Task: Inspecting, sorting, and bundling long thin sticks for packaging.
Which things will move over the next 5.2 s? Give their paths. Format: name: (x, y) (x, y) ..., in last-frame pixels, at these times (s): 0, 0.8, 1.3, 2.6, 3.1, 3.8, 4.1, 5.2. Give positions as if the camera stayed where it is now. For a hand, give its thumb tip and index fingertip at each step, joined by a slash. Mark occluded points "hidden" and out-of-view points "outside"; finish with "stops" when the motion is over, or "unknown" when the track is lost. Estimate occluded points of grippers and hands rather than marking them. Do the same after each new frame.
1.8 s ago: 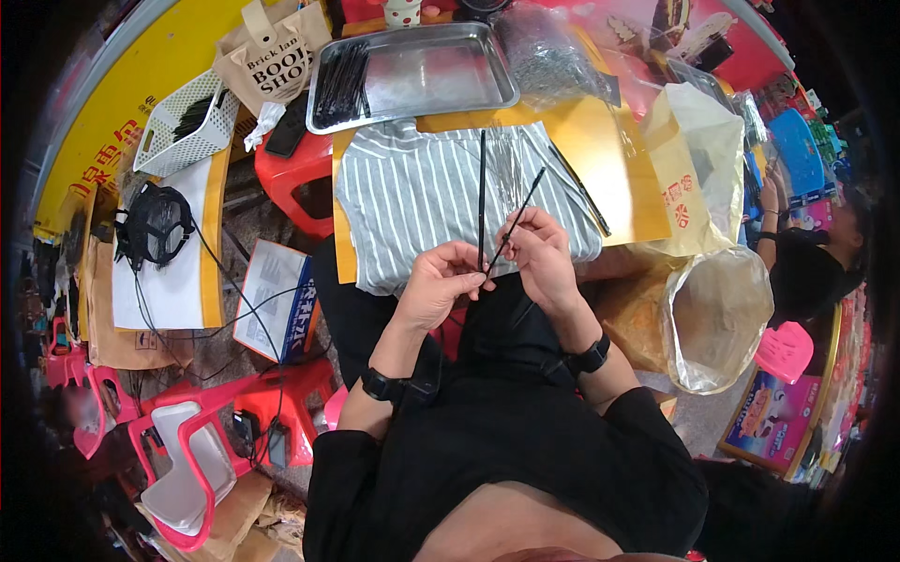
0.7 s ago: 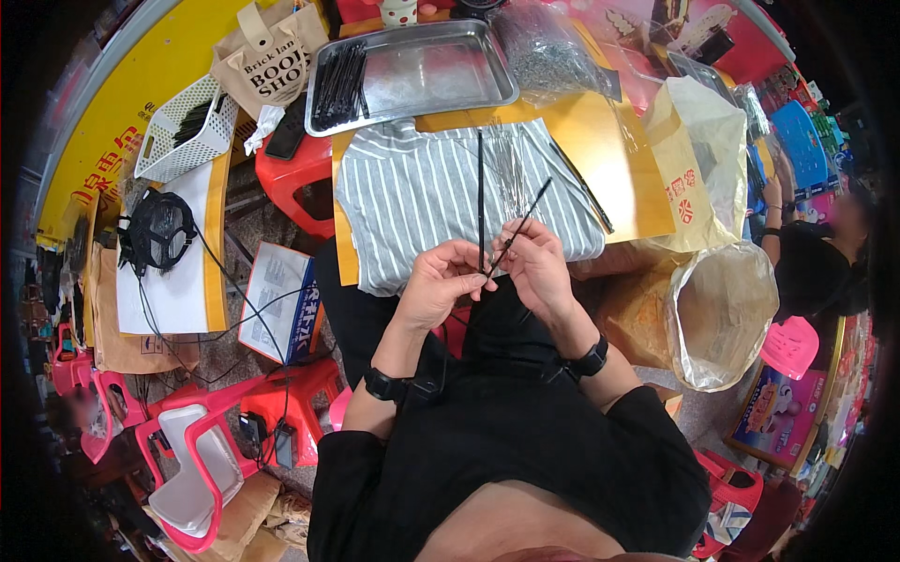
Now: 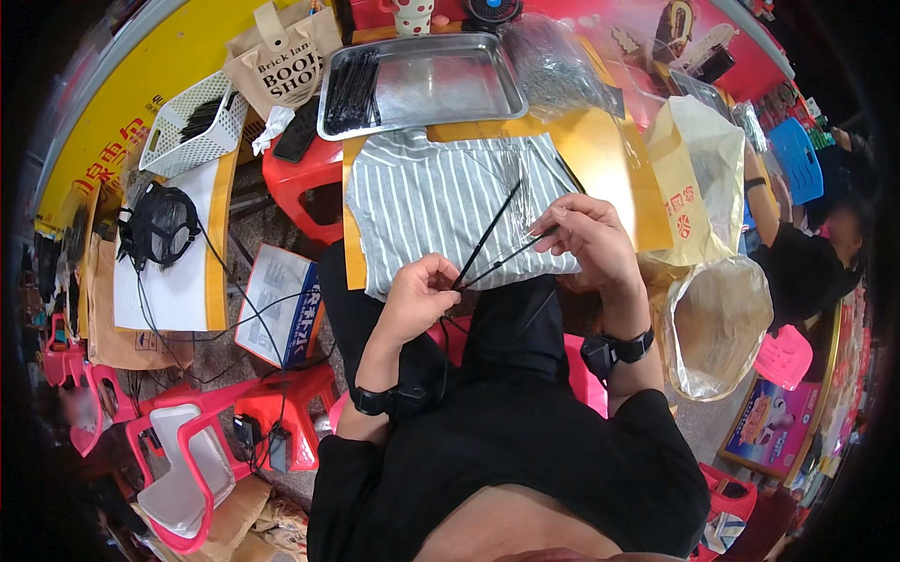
pair of thin black sticks: (574, 178) (574, 178) (574, 178) (574, 178) (592, 202) (486, 209) (486, 208) (503, 223)
left hand: (455, 296)/(457, 281) (477, 279)/(480, 265) (470, 275)/(468, 263) (390, 143)/(391, 120) (520, 268)/(527, 262) (489, 266)/(496, 264) (486, 270)/(494, 256) (498, 288)/(502, 251)
right hand: (558, 210)/(547, 219) (541, 217)/(532, 218) (476, 270)/(481, 264) (606, 227)/(609, 212) (606, 254)/(611, 238) (544, 196)/(543, 187) (543, 197)/(543, 180) (528, 236)/(527, 228)

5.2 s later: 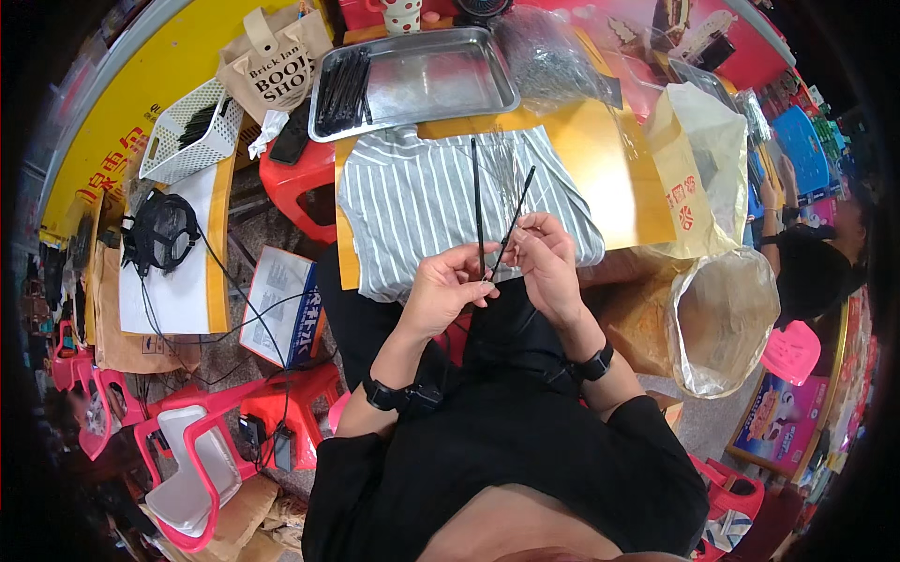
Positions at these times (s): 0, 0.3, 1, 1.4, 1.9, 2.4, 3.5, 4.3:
pair of thin black sticks: (495, 219) (497, 220) (495, 228) (515, 246) (509, 248) (512, 243) hidden hidden
left hand: (491, 286)/(496, 248) (492, 289)/(499, 251) (489, 291)/(493, 256) (473, 306)/(478, 288) (485, 293)/(496, 275) (482, 277)/(491, 277) (374, 157)/(379, 137) (368, 95)/(337, 91)
right hand: (522, 232)/(521, 223) (522, 232)/(519, 224) (526, 223)/(522, 220) (556, 200)/(546, 199) (548, 216)/(537, 220) (540, 220)/(533, 214) (530, 226)/(537, 203) (572, 207)/(577, 196)

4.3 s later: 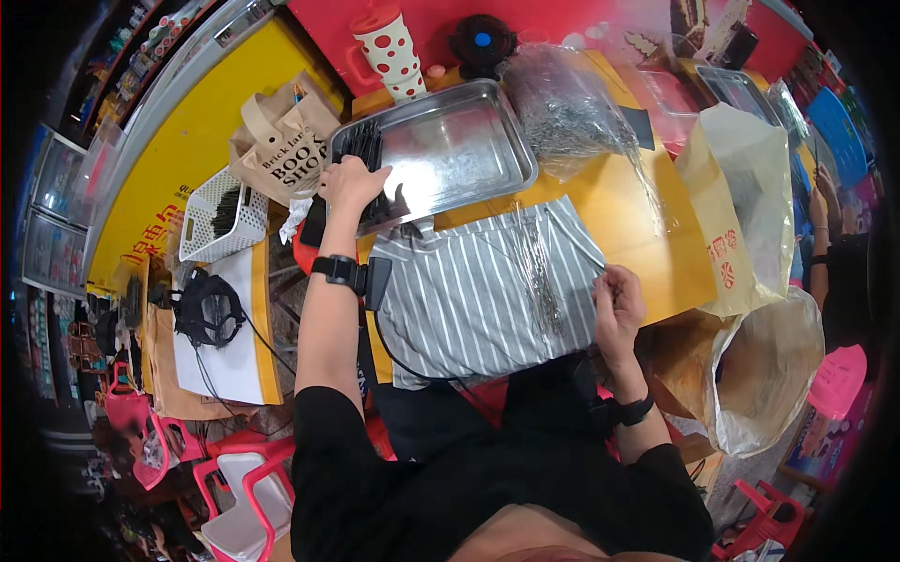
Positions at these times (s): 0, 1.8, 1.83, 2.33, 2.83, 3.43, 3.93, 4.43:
bundle of thin black sticks: (363, 162) (421, 259) (429, 271) (435, 302) (424, 324) (597, 321) (568, 326) (494, 386)
left hand: (384, 174)/(353, 171) (446, 284)/(430, 243) (459, 299)/(441, 255) (466, 323)/(457, 294) (477, 356)/(466, 315) (555, 393)/(561, 336) (548, 388)/(544, 358) (487, 468)/(485, 378)
right hand: (602, 282)/(607, 270) (459, 329)/(485, 234) (439, 334)/(466, 226) (422, 326)/(433, 283) (427, 356)/(441, 316) (605, 359)/(614, 336) (550, 387)/(584, 316) (479, 456)/(487, 391)

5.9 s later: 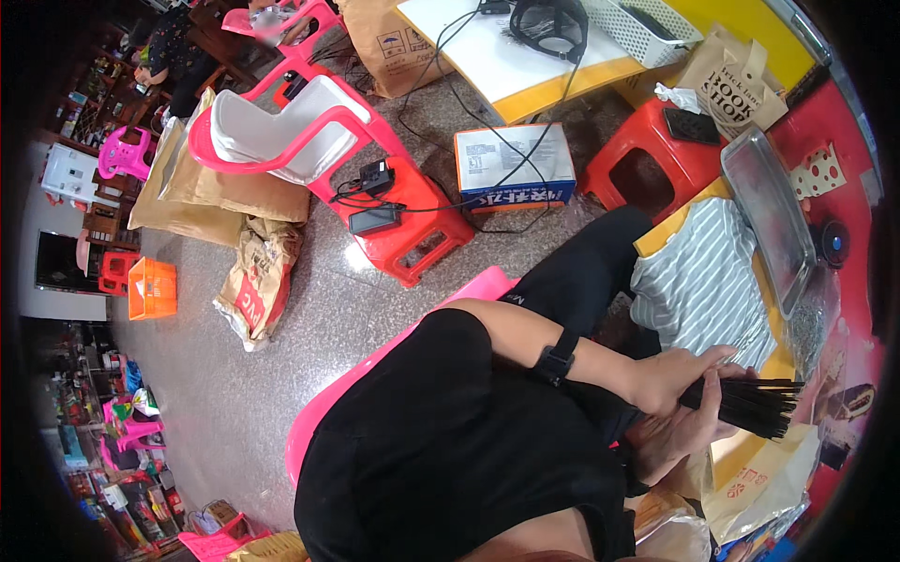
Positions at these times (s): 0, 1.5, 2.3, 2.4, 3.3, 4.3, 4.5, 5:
bundle of thin black sticks: (734, 400) (746, 409) (783, 249) (783, 232) (754, 169) (776, 217) stops
brown sack with white lining: (668, 531) (668, 531) (668, 531) (668, 531) (668, 531) (668, 531) (668, 531) (636, 547)
left hand: (685, 414)/(732, 344) (698, 428)/(729, 405) (723, 303)/(738, 281) (728, 275)/(740, 255) (732, 172)/(726, 147) (664, 470)/(678, 471) (658, 465)/(668, 462) (670, 524)/(694, 521)
right hand: (716, 376)/(749, 369) (742, 394)/(761, 397) (723, 451)/(759, 454) (723, 448)/(757, 450) (712, 436)/(740, 432) (686, 512)/(696, 514) (681, 529)/(690, 534) outside

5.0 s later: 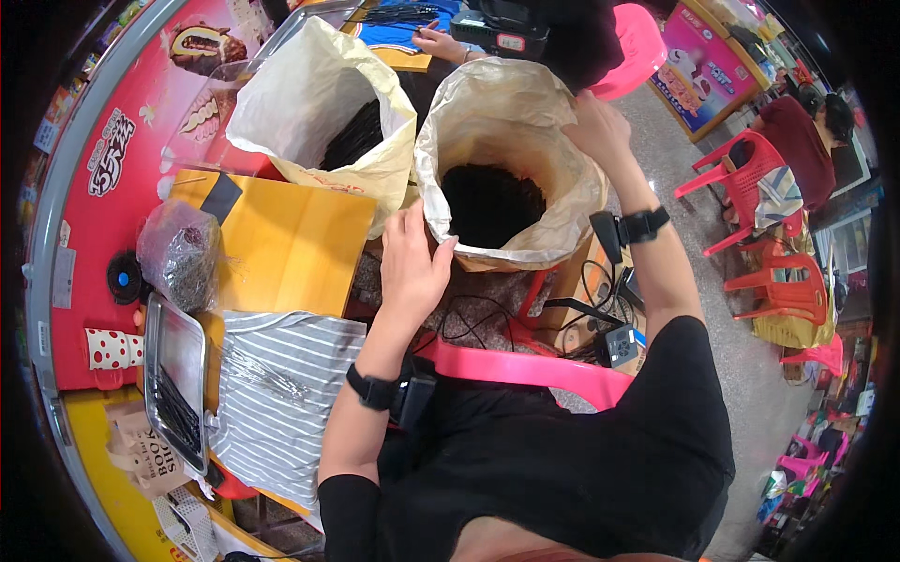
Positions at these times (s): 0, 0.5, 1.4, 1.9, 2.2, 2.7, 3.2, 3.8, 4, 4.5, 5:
red plastic stool: (536, 298) (536, 298) (536, 298) (536, 298) (536, 298) (536, 298) (536, 298) (524, 316) (518, 321) (524, 320) (528, 327)
cardboard box with electronics on top: (591, 309) (591, 309) (591, 309) (591, 309) (591, 309) (591, 309) (591, 309) (591, 309) (551, 318) (575, 309) (604, 295)
left hand: (450, 240)/(422, 205) (457, 230)/(464, 227) (430, 246)/(435, 245) (409, 347)/(409, 324) (390, 403)/(389, 375) (393, 416)/(391, 390) (405, 393)/(402, 373) (396, 379)/(394, 364) (394, 375)/(394, 363) stops
right hand: (579, 119)/(583, 104) (577, 122)/(573, 112) (569, 136)/(570, 123) (614, 124)/(612, 119) (613, 192)/(608, 184) (587, 222)/(584, 201) (576, 248)/(568, 227) (549, 299)/(545, 294) (551, 295)/(547, 291) (560, 278)/(556, 277) (541, 319)/(538, 317)

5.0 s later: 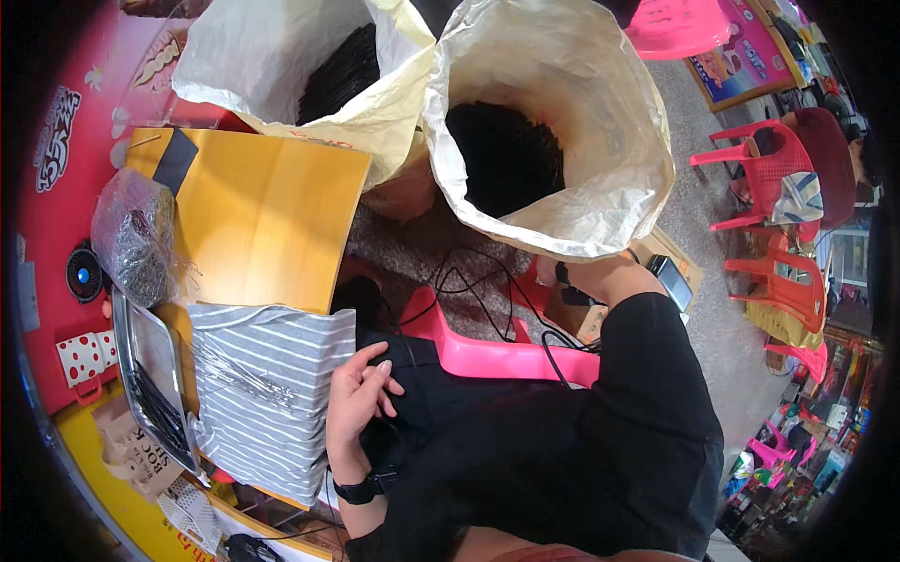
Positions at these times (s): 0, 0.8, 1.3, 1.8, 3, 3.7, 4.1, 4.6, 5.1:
red plastic stool: (534, 295) (577, 290) (590, 296) (596, 295) (596, 295) (596, 295) (596, 295) hidden hidden
cardboard box with electronics on top: (633, 285) (659, 300) (670, 319) stops
right hand: (547, 284)/(543, 279) (590, 309)/(588, 304) (595, 328)/(593, 320) (509, 264)/(501, 253) (504, 289)/(505, 286) (523, 276)/(526, 274) (535, 255)/(539, 254) (488, 275)/(478, 263) (440, 312)/(434, 298)

